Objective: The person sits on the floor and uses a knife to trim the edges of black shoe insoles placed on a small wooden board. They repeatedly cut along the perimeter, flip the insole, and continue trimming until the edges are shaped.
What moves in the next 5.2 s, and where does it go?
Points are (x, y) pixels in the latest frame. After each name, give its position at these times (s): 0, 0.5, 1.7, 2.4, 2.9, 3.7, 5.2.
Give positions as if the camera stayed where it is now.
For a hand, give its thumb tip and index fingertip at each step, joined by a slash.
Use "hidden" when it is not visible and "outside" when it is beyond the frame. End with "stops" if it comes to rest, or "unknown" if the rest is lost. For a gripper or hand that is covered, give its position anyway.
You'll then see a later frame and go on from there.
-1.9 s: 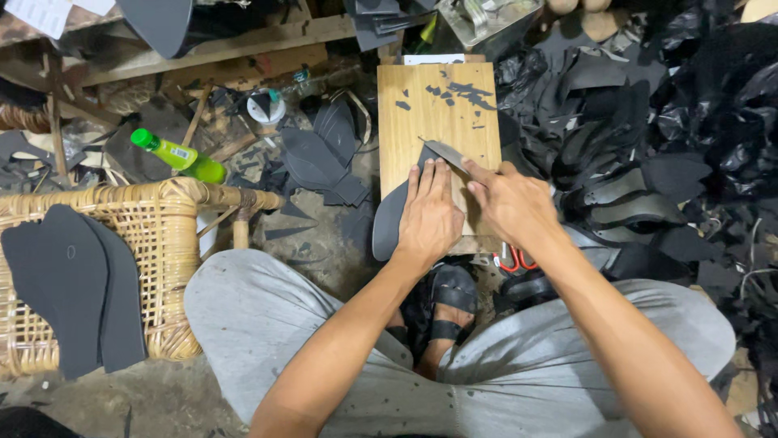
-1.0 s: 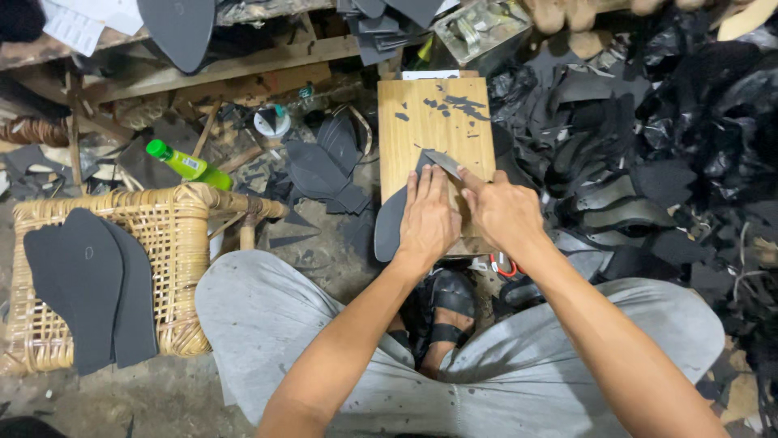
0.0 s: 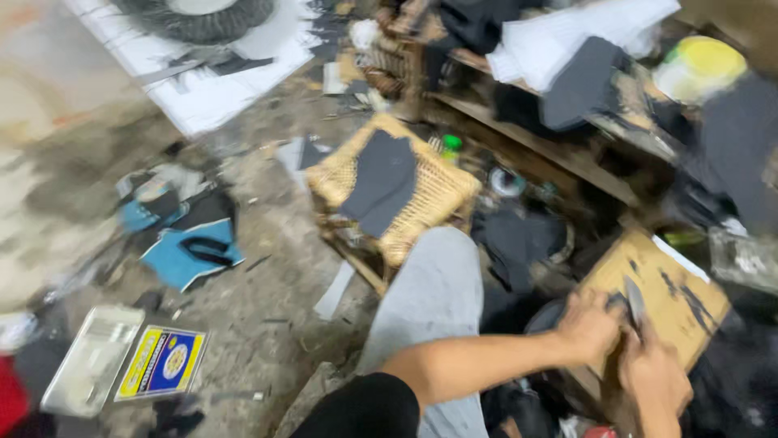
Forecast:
steel knife: (637, 314) (659, 357) outside outside outside outside outside
black shoe insole: (571, 319) (614, 374) outside outside outside outside outside
left hand: (615, 336)/(618, 311) (643, 346)/(638, 312) (756, 428)/(745, 424) outside outside outside outside
right hand: (628, 335)/(645, 319) (647, 376)/(668, 354) outside outside outside outside outside

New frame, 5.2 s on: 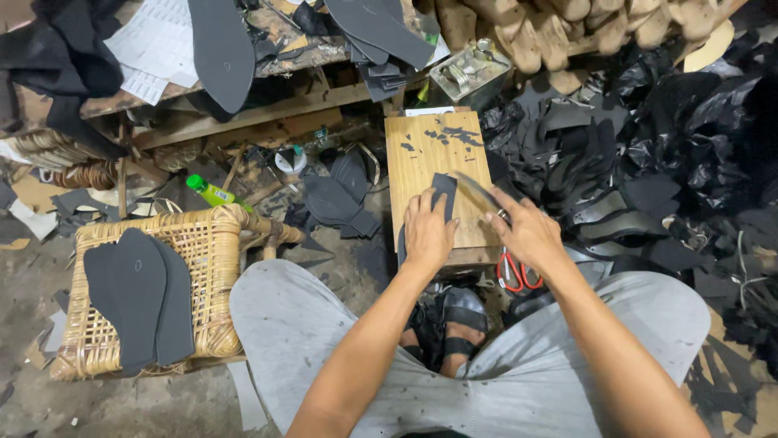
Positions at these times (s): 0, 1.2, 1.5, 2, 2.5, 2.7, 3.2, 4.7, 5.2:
steel knife: (489, 202) (455, 167) (456, 174) (468, 175) (582, 182) (590, 214) (594, 230) (442, 177) (444, 170)
black shoe insole: (433, 213) (404, 208) (407, 214) (430, 232) (492, 249) (491, 281) (488, 298) (407, 193) (405, 193)
left hand: (456, 224)/(443, 196) (449, 204)/(438, 173) (449, 209)/(439, 178) (438, 211)/(403, 169) (471, 199)/(472, 195) (472, 215)/(476, 224) (495, 277)/(490, 262) (436, 199)/(424, 171) (431, 202)/(420, 174)
right hand: (491, 217)/(494, 190) (470, 183)/(462, 164) (468, 190)/(462, 172) (471, 187)/(472, 178) (516, 238)/(547, 172) (517, 270)/(548, 194) (510, 294)/(543, 212) (446, 202)/(448, 183) (450, 191)/(451, 172)

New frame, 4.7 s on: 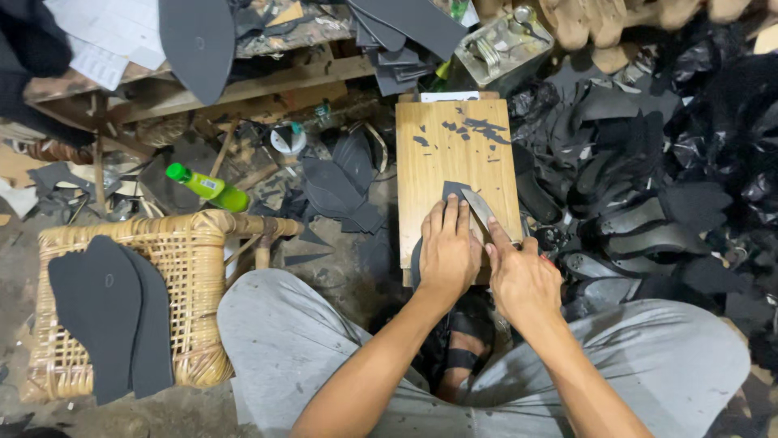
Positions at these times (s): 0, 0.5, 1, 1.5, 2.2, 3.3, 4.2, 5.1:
steel knife: (486, 217) (490, 210) (475, 198) (469, 220) (464, 227) (457, 211) (428, 238) (475, 264)
black shoe insole: (440, 229) (435, 233) (437, 231) (434, 237) (421, 263) (409, 273) (393, 308) (412, 323)
left hand: (474, 239)/(462, 203) (469, 243)/(457, 207) (469, 236)/(459, 203) (464, 242)/(451, 210) (459, 256)/(446, 220) (447, 264)/(436, 225) (425, 269)/(404, 233) (415, 258)/(411, 243)
right hand: (490, 250)/(492, 223) (496, 240)/(497, 212) (478, 224)/(479, 197) (476, 249)/(478, 221) (471, 250)/(474, 223) (458, 232)/(458, 207) (424, 242)/(427, 222) (446, 279)/(479, 251)

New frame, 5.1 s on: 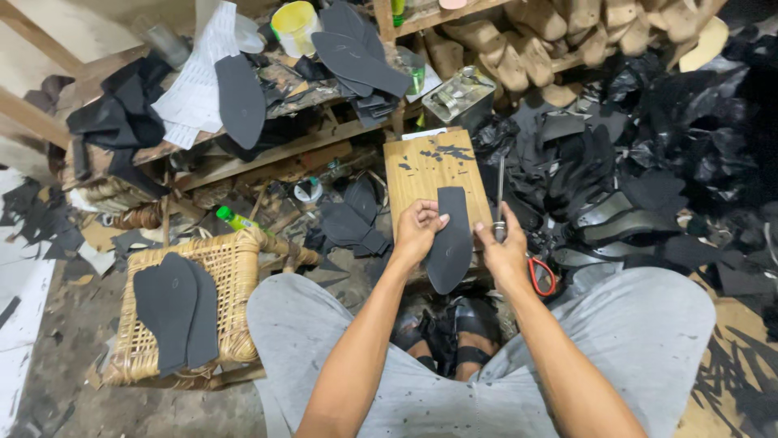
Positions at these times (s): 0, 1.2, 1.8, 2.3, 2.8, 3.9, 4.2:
steel knife: (500, 212) (492, 204) (463, 187) (442, 191) (440, 202) (450, 202) (446, 197)
black shoe insole: (450, 240) (378, 219) (226, 93) (199, 99) stops
black shoe insole: (174, 309) (174, 309) (174, 309) (172, 258) (195, 198) (385, 206) (385, 196)
left hand: (447, 218)/(441, 207) (375, 221)/(361, 204) (218, 113)/(199, 108) (197, 267)/(162, 265) (209, 199)/(215, 192) (392, 230)/(369, 200) (400, 229)/(372, 196)
right hand: (476, 226)/(502, 203) (471, 220)/(481, 203) (445, 208)/(471, 184) (427, 205)/(455, 178) (429, 216)/(453, 188) (427, 217)/(451, 197) (422, 215)/(447, 196)

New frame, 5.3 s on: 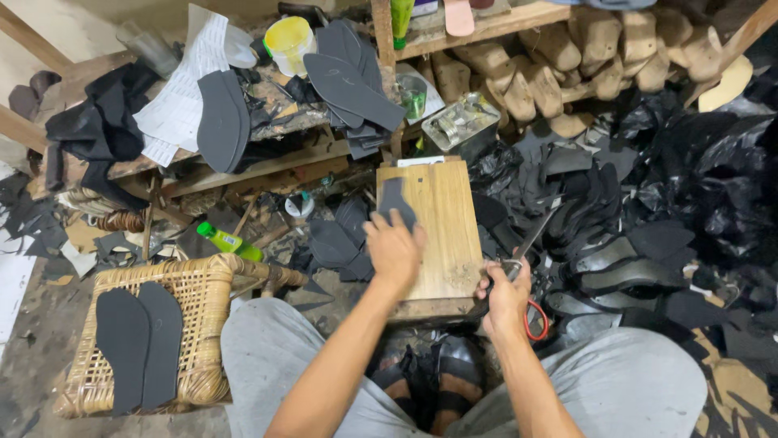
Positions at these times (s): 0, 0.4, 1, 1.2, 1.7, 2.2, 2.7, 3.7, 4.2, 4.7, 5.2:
steel knife: (526, 248) (521, 257) (521, 257) (494, 257) (445, 263) (423, 259) (419, 250) (410, 243) (411, 238) stops
black shoe insole: (396, 213) (388, 221) (399, 225) (418, 245) (404, 255) (397, 248) (400, 243) (399, 241) stops
left hand: (422, 230)/(393, 214) (407, 241)/(389, 224) (417, 244)/(400, 223) (434, 264)/(414, 241) (406, 243)/(395, 221) (393, 229)/(382, 208) (393, 226)/(379, 204) (394, 228)/(379, 204) (396, 226)/(380, 203) stops
right hand: (489, 265)/(512, 247) (483, 274)/(514, 253) (481, 276)/(511, 254) (466, 278)/(484, 257) (447, 294)/(460, 261) (433, 287)/(438, 264) (426, 273)/(429, 252) (410, 269)/(417, 248) (410, 264)/(419, 245) stops

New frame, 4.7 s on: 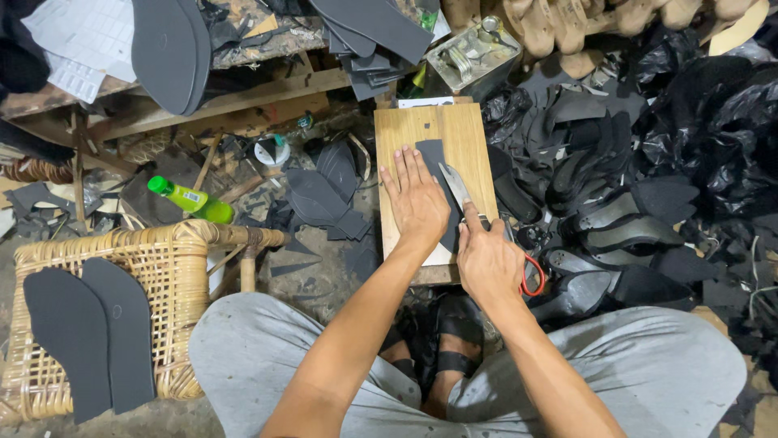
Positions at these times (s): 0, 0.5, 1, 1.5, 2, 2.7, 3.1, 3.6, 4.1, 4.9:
steel knife: (461, 195) (460, 198) (458, 195) (456, 192) (470, 176) (461, 195) (459, 191) (458, 187) (459, 181) (455, 174)
right hand: (462, 227)/(469, 202) (459, 232)/(467, 207) (455, 227)/(464, 203) (456, 225)/(465, 199) (470, 206)/(480, 181) (460, 226)/(464, 204) (457, 223)/(464, 201) (455, 221)/(462, 197) (457, 213)/(464, 190) (454, 204)/(462, 182)

